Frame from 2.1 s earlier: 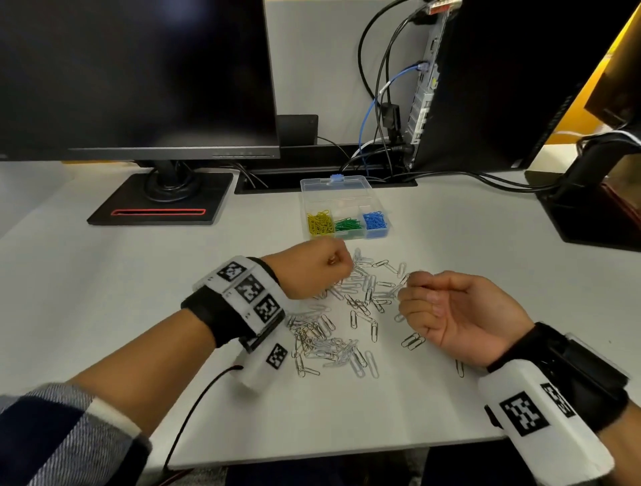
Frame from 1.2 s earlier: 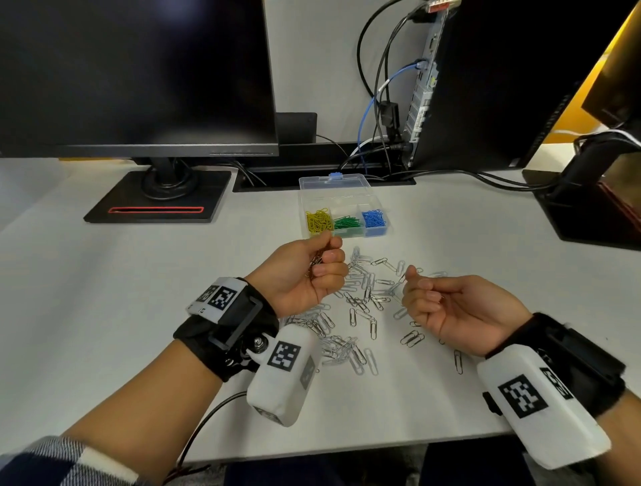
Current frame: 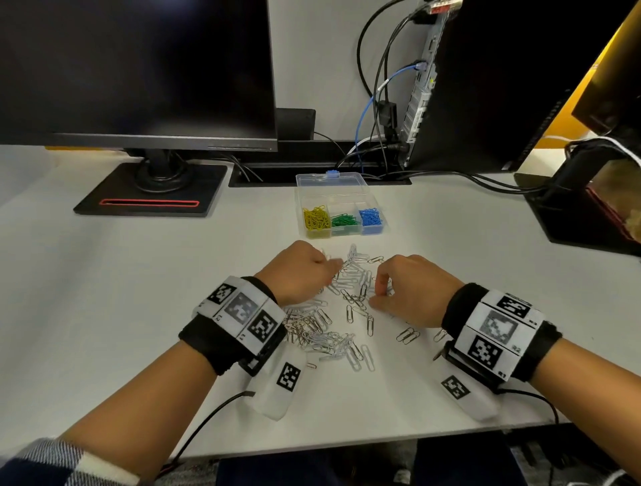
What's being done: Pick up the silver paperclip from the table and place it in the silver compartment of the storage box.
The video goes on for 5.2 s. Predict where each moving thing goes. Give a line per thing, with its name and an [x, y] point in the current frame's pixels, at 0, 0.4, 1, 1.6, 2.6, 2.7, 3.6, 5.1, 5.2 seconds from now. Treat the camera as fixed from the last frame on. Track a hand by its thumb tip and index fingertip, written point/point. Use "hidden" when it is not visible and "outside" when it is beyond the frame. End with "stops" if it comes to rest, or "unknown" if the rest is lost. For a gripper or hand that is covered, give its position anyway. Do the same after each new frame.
bunch of silver paperclips: hidden hidden [418, 292] [453, 278] hidden hidden hidden [501, 296] [498, 298]
left hand: [343, 259]/[323, 287] [346, 291]/[365, 284] [363, 293]/[361, 286] [372, 242]/[365, 255] [359, 214]/[360, 226] [356, 223]/[369, 226] [373, 256]/[362, 281] [369, 266]/[363, 281] [370, 266]/[363, 282]
right hand: [367, 297]/[378, 294] [369, 297]/[379, 301] [409, 278]/[440, 285] [436, 273]/[447, 276] [439, 261]/[448, 260] [438, 251]/[461, 266] [431, 266]/[431, 268] [478, 261]/[491, 281] [484, 278]/[481, 278]

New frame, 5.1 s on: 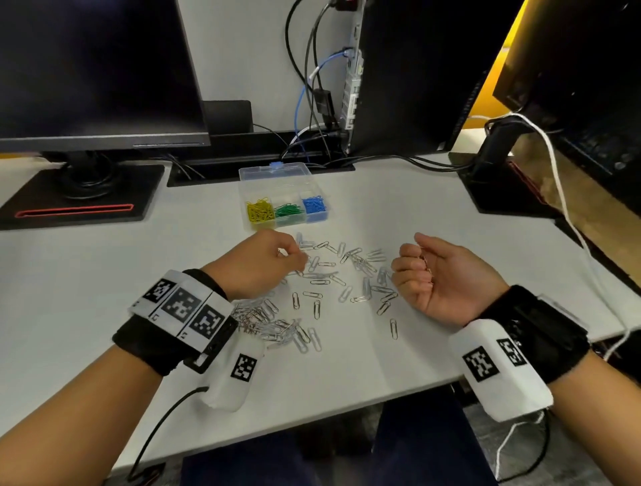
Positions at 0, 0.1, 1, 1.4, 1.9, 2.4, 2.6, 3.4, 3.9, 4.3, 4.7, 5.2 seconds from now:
bunch of silver paperclips: [427, 265] [425, 267] [413, 284] [418, 275] [426, 264] hidden hidden hidden hidden hidden hidden [433, 259]
left hand: [310, 251]/[306, 267] [310, 251]/[306, 267] [351, 292]/[347, 288] [361, 294]/[354, 285] [340, 257]/[333, 260] [299, 217]/[289, 229] [298, 225]/[306, 231] [305, 231]/[309, 243] [305, 233]/[312, 245] [301, 232]/[307, 243] [295, 233]/[305, 249] [332, 303]/[298, 275]
right hand: [405, 235]/[418, 252] [408, 249]/[408, 250] [390, 306]/[386, 296] [388, 302]/[389, 299] [413, 254]/[428, 255] [394, 270]/[384, 275] [378, 292]/[378, 295] [372, 320]/[370, 309] [377, 302]/[385, 305] [424, 243]/[437, 247] [428, 253]/[424, 242] [411, 262]/[410, 270]

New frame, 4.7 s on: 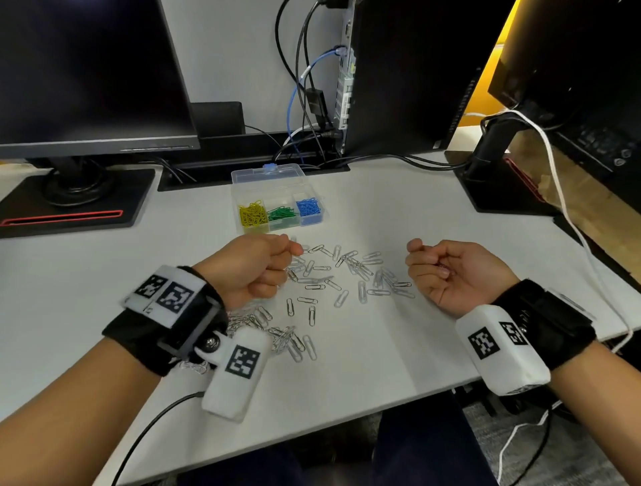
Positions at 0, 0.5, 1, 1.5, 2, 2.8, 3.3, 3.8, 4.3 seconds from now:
bunch of silver paperclips: hidden [430, 261] [411, 269] hidden hidden hidden [431, 257] hidden hidden
left hand: [288, 237]/[298, 254] [326, 309]/[292, 281] [297, 292]/[286, 286] [294, 277]/[281, 284] [282, 234]/[277, 232] [277, 245]/[286, 233] [275, 222]/[285, 221] [324, 258]/[321, 254] [330, 264]/[325, 259]
right hand: [425, 257]/[420, 244] [407, 265]/[407, 273] [398, 276]/[402, 276] [405, 262]/[414, 274] [426, 224]/[437, 231] [413, 241]/[403, 231] [399, 255]/[389, 249] [379, 281]/[391, 273] [385, 280]/[396, 276]

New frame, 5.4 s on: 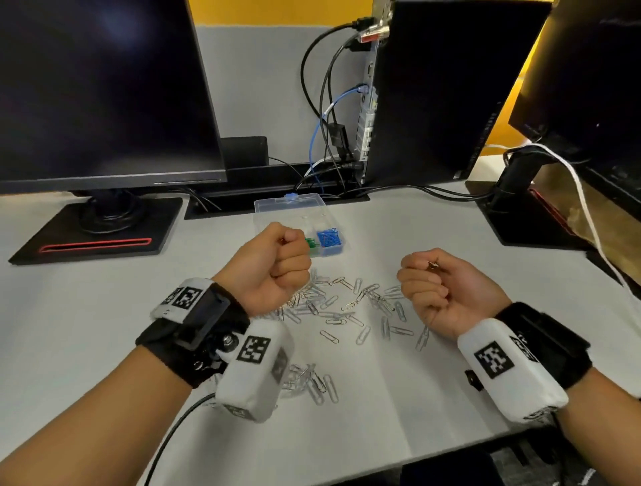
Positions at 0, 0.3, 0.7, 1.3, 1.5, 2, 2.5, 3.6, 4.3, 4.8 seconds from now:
bunch of silver paperclips: [436, 266] [422, 290] [396, 281] [385, 274] [382, 267] [311, 202] hidden [288, 212] stops
bunch of silver paperclips: hidden hidden hidden [241, 266] [241, 266] [233, 263] [229, 256] [231, 261] stops
left hand: [297, 239]/[285, 241] [254, 238]/[239, 258] [250, 247]/[243, 262] [251, 247]/[244, 264] [250, 246]/[244, 262] [241, 243]/[234, 259] [237, 237]/[231, 255] [240, 241]/[234, 259] stops
right hand: [408, 261]/[426, 265] [390, 255]/[404, 260] [385, 271]/[364, 253] [385, 261]/[367, 257] [384, 257]/[366, 249] [311, 200]/[297, 199] [291, 208]/[274, 214] [285, 210]/[271, 209] [289, 207]/[274, 209] [290, 211]/[274, 212]

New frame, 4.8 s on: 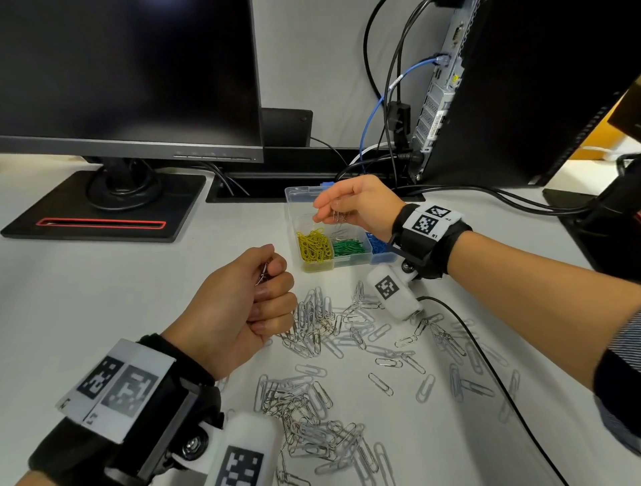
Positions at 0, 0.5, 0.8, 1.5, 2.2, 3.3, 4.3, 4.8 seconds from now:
bunch of silver paperclips: [339, 216] [339, 229] [350, 244] stops
bunch of silver paperclips: [262, 273] [264, 272] [263, 273] [265, 272] [266, 273] hidden [353, 221] [348, 243]
left hand: [276, 247]/[269, 273] [276, 248]/[268, 273] [277, 249]/[269, 272] [277, 247]/[270, 274] [278, 249]/[271, 274] [365, 177]/[355, 194] [360, 190]/[373, 195] [356, 196]/[370, 192]
right hand: [334, 207]/[316, 206] [344, 206]/[321, 190] [345, 205]/[329, 191] [334, 217]/[338, 228] [338, 220]/[339, 220] [375, 271]/[360, 228] [374, 271]/[364, 240] [373, 270]/[363, 239]

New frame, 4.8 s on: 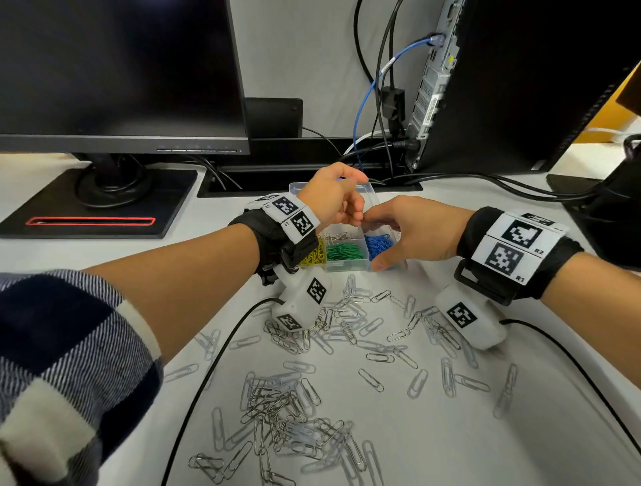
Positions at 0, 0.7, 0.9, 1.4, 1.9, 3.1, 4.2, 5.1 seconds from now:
left hand: [348, 187]/[363, 182] [346, 197]/[355, 176] [349, 198]/[356, 178] [337, 193]/[357, 179] [338, 233]/[345, 227] [330, 261]/[337, 264] [334, 299]/[332, 299] [331, 281]/[334, 287]
right hand: [366, 263]/[357, 231] [367, 263]/[356, 229] [366, 263]/[355, 230] [366, 263]/[354, 229] [367, 263]/[354, 219] [390, 288]/[380, 281] [447, 282]/[444, 279] [378, 322]/[380, 329]

